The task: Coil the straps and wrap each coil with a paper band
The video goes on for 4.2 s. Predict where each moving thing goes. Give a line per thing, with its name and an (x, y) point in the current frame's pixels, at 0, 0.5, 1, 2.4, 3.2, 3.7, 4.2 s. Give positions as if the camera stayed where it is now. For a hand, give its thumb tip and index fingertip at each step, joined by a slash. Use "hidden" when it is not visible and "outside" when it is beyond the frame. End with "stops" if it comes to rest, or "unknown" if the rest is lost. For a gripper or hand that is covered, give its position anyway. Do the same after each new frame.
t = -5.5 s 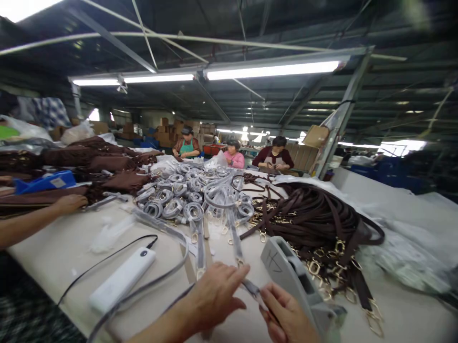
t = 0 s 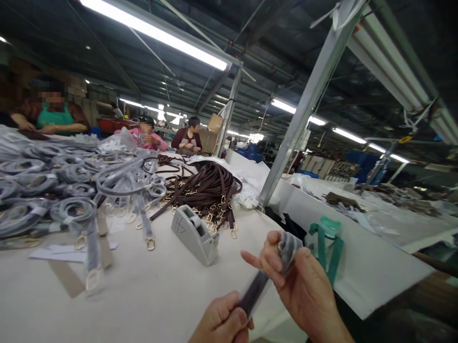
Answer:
grey plastic-sleeved strap: (285, 253) (248, 291) (291, 312) (341, 299) (263, 321) outside (296, 328)
left hand: (245, 309)/(247, 328) (233, 320)/outside (259, 308)/(261, 330) (263, 315)/(265, 338) (245, 331)/outside outside (254, 331)/outside
right hand: (300, 247)/(268, 239) outside/(232, 296) (302, 280)/(300, 340) unknown

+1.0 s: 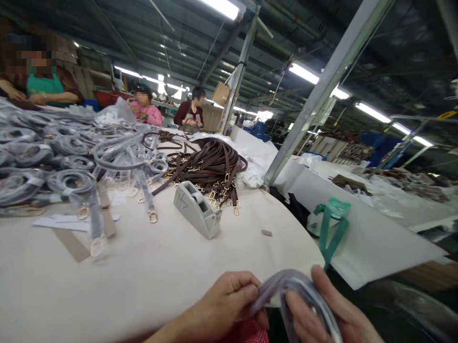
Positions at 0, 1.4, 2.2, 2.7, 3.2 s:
grey plastic-sleeved strap: (297, 291) (354, 280) (264, 293) (280, 341) (300, 305)
left hand: (261, 283)/(261, 301) (264, 289)/(264, 308) (246, 304)/(249, 321) (258, 319)/(249, 338) (254, 302)/(260, 322)

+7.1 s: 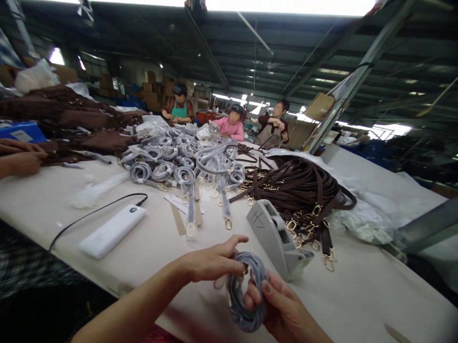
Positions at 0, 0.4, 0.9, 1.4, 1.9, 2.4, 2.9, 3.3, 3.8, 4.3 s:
grey plastic-sleeved strap: (247, 291) (244, 269) (197, 252) (154, 236) (126, 234) (130, 230) (156, 218) (196, 218) (214, 222) (212, 224)
brown and white paper band: (178, 220) (178, 220) (178, 220) (178, 220) (178, 220) (180, 220) (190, 224) (207, 233) (203, 215) (220, 243)
left hand: (245, 271)/(250, 242) (233, 263)/(243, 290) unknown
right hand: (263, 280)/(250, 283) (242, 292)/(232, 279) unknown

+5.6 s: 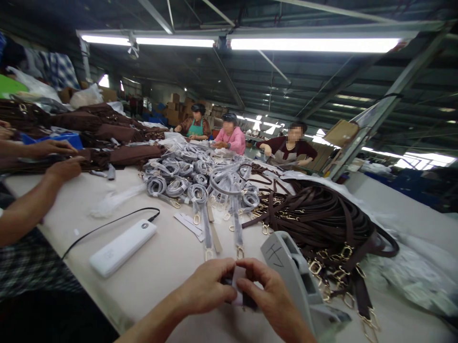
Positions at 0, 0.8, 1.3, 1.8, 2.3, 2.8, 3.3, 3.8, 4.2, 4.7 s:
grey plastic-sleeved strap: (236, 284) (240, 265) (239, 261) (239, 274) (234, 261) (233, 256) (235, 257) (236, 261) (245, 268) (237, 256)
brown and white paper band: (238, 284) (239, 272) (247, 284) (242, 293) (234, 302) (238, 296) (242, 278) (240, 279) (236, 253) (224, 254)
left hand: (231, 299)/(244, 288) (236, 281)/(235, 281) (238, 289)/(248, 289) (231, 292)/(238, 281) (228, 274)/(227, 265) (234, 261)/(225, 255) (233, 263)/(226, 259) (233, 277)/(232, 270) (237, 281)/(234, 273) (234, 264)/(226, 258)
right hand: (238, 279)/(235, 269) (254, 291)/(250, 301) (251, 297)/(246, 263) (243, 304)/(236, 309) (241, 314)/(243, 305) (247, 310)/(249, 285) (248, 285)/(252, 275) (237, 280)/(243, 276) (238, 280)/(243, 266) (245, 292)/(246, 271)

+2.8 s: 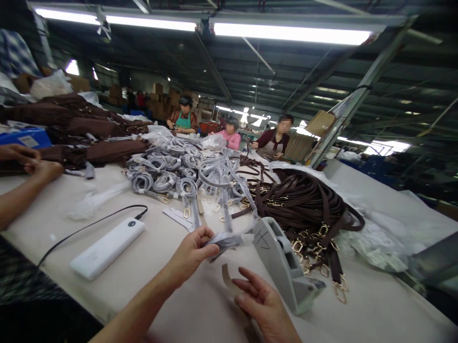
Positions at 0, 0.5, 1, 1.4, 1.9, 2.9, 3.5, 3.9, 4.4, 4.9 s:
grey plastic-sleeved strap: (222, 244) (224, 244) (226, 249) (234, 254) (226, 244) (228, 263) (231, 271) (234, 272) (229, 272) (230, 275)
brown and white paper band: (229, 280) (232, 264) (229, 264) (225, 241) (214, 243) (222, 263) (234, 275) (237, 265) (234, 264) (237, 271)
left hand: (223, 249)/(214, 244) (222, 251)/(215, 248) (222, 263)/(221, 257) (227, 267)/(223, 259) (223, 252)/(215, 247) (230, 277)/(224, 260) (232, 285)/(231, 271) (234, 281)/(238, 281) (239, 278)/(240, 275) (235, 284)/(240, 277)
right hand: (236, 291)/(239, 269) (237, 268)/(241, 260) (227, 266)/(233, 261) (228, 265)/(232, 252) (234, 276)/(235, 257) (230, 264)/(230, 254) (235, 260)/(231, 268) (238, 259)/(236, 270) (239, 261)/(233, 271) (244, 277)/(235, 276)

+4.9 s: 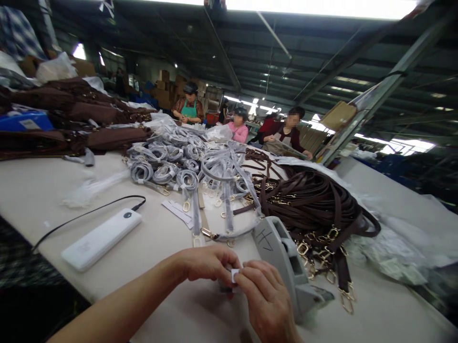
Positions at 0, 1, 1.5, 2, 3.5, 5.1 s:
grey plastic-sleeved strap: (228, 280) (235, 233) (242, 231) (248, 235) (255, 259) hidden
brown and white paper band: (235, 275) (227, 239) (236, 238) (243, 245) (252, 271) hidden
left hand: (232, 290)/(238, 283) (231, 242)/(230, 242) (241, 244)/(238, 241) (248, 248)/(247, 249) (248, 267)/(248, 278) (196, 260)/(203, 255)
right hand: (243, 283)/(233, 281) (308, 254)/(310, 273) (330, 290)/(339, 304) outside (253, 298)/(248, 290) unknown

